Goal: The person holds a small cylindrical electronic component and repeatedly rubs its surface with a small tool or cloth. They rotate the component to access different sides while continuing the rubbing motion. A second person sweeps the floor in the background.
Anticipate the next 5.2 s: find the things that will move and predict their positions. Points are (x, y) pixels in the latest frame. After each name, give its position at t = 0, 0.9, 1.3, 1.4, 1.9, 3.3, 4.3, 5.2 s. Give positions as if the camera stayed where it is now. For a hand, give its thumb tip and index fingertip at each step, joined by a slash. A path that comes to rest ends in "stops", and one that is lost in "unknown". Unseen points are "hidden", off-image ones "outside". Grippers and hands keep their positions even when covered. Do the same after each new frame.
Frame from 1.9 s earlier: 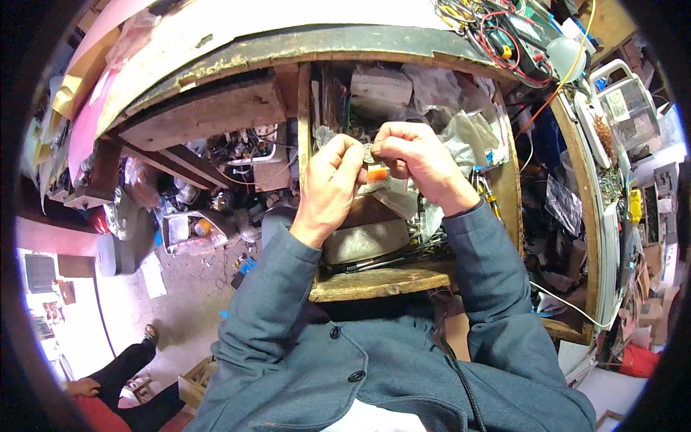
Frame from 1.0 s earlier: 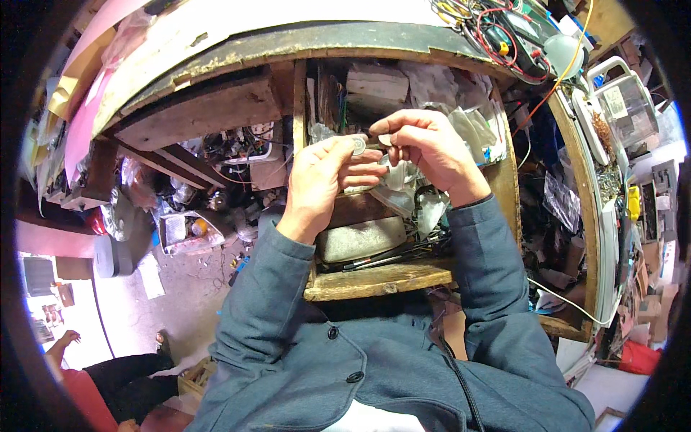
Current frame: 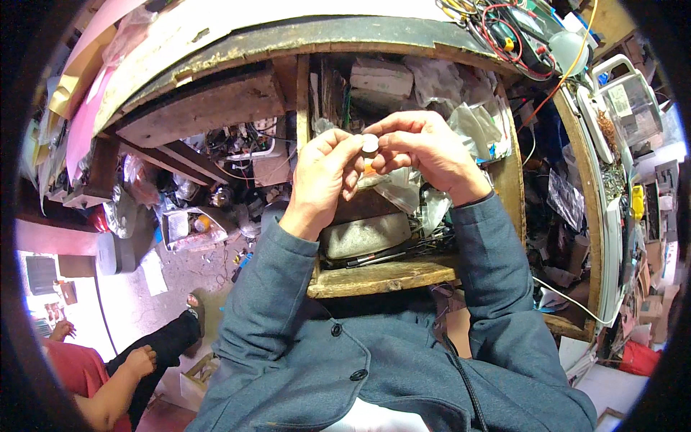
small round silver coin-cell component: (369, 143) (403, 111) (411, 99) (412, 97) (405, 106) hidden hidden (332, 217)
small round silver coin-cell component: (367, 153) (347, 140) hidden hidden hidden hidden hidden hidden
left hand: (358, 136)/(360, 147) (351, 132)/(357, 124) (375, 116)/(375, 112) (373, 125)/(373, 122) (381, 108)/(380, 103) (373, 207)/(371, 217) (360, 207)/(377, 190) (338, 227)/(337, 200)
right hand: (382, 139)/(369, 136) (411, 108)/(403, 103) (422, 98)/(415, 93) (423, 97)/(415, 92) (413, 103)/(404, 97) (467, 163)/(465, 166) (426, 207)/(427, 200) (430, 209)/(434, 204)

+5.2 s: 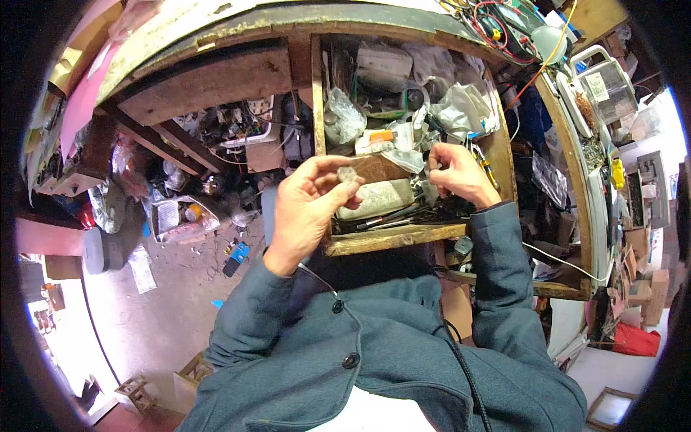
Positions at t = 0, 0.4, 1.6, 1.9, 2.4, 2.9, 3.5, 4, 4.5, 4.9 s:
small round silver coin-cell component: (347, 175) (330, 192) (319, 200) stops
small thin metal scraping tool: (438, 163) (426, 168) (330, 196) (328, 193) (329, 194) (327, 194) stops
left hand: (354, 182)/(351, 160) (337, 202)/(329, 181) (326, 204)/(315, 191) (326, 203)/(315, 192) stops
right hand: (430, 177)/(433, 173) (427, 169)/(426, 165) (336, 199)/(339, 192) (333, 198)/(336, 190) stops

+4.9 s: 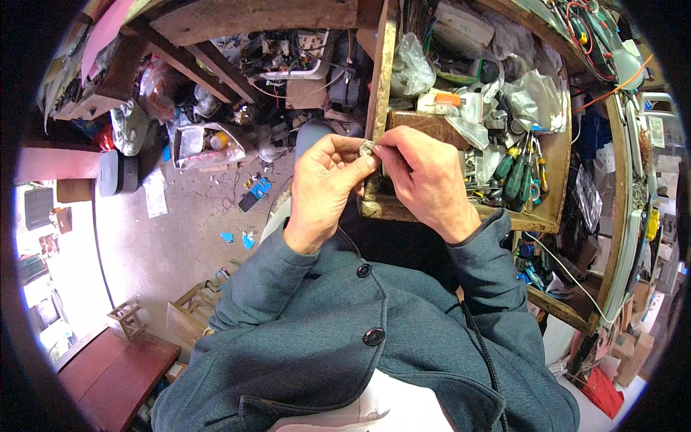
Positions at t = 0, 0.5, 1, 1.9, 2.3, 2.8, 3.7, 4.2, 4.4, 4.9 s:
left hand: (374, 156)/(368, 146) (362, 153)/(365, 156) stops
right hand: (382, 153)/(387, 146) (382, 154)/(388, 148) (388, 161)/(391, 150) (392, 162)/(391, 150) (391, 164)/(391, 150) (390, 162)/(390, 151) stops

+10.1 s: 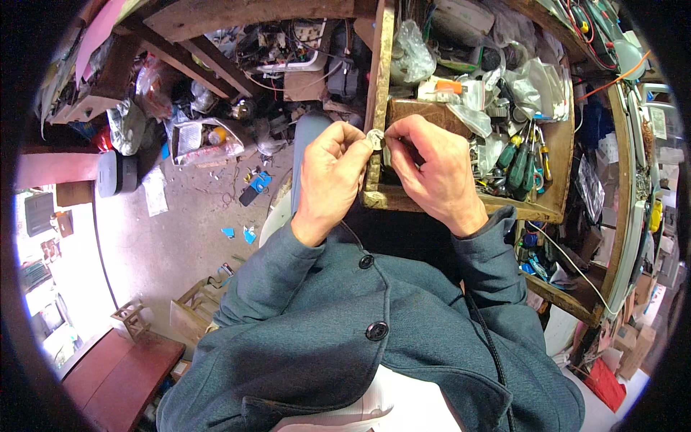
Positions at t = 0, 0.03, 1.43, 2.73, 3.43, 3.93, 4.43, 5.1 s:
left hand: (367, 142)/(368, 147) (367, 142)/(368, 148) (368, 141)/(371, 150) (368, 142)/(369, 151) (366, 143)/(366, 152) (367, 142)/(367, 156) (368, 140)/(369, 158) (384, 138)/(380, 149)
right hand: (393, 144)/(399, 137) (393, 144)/(399, 137) (391, 147)/(394, 138) (391, 144)/(398, 139) (389, 145)/(396, 137) (391, 145)/(397, 138) (391, 147)/(392, 139) (410, 144)/(404, 134)

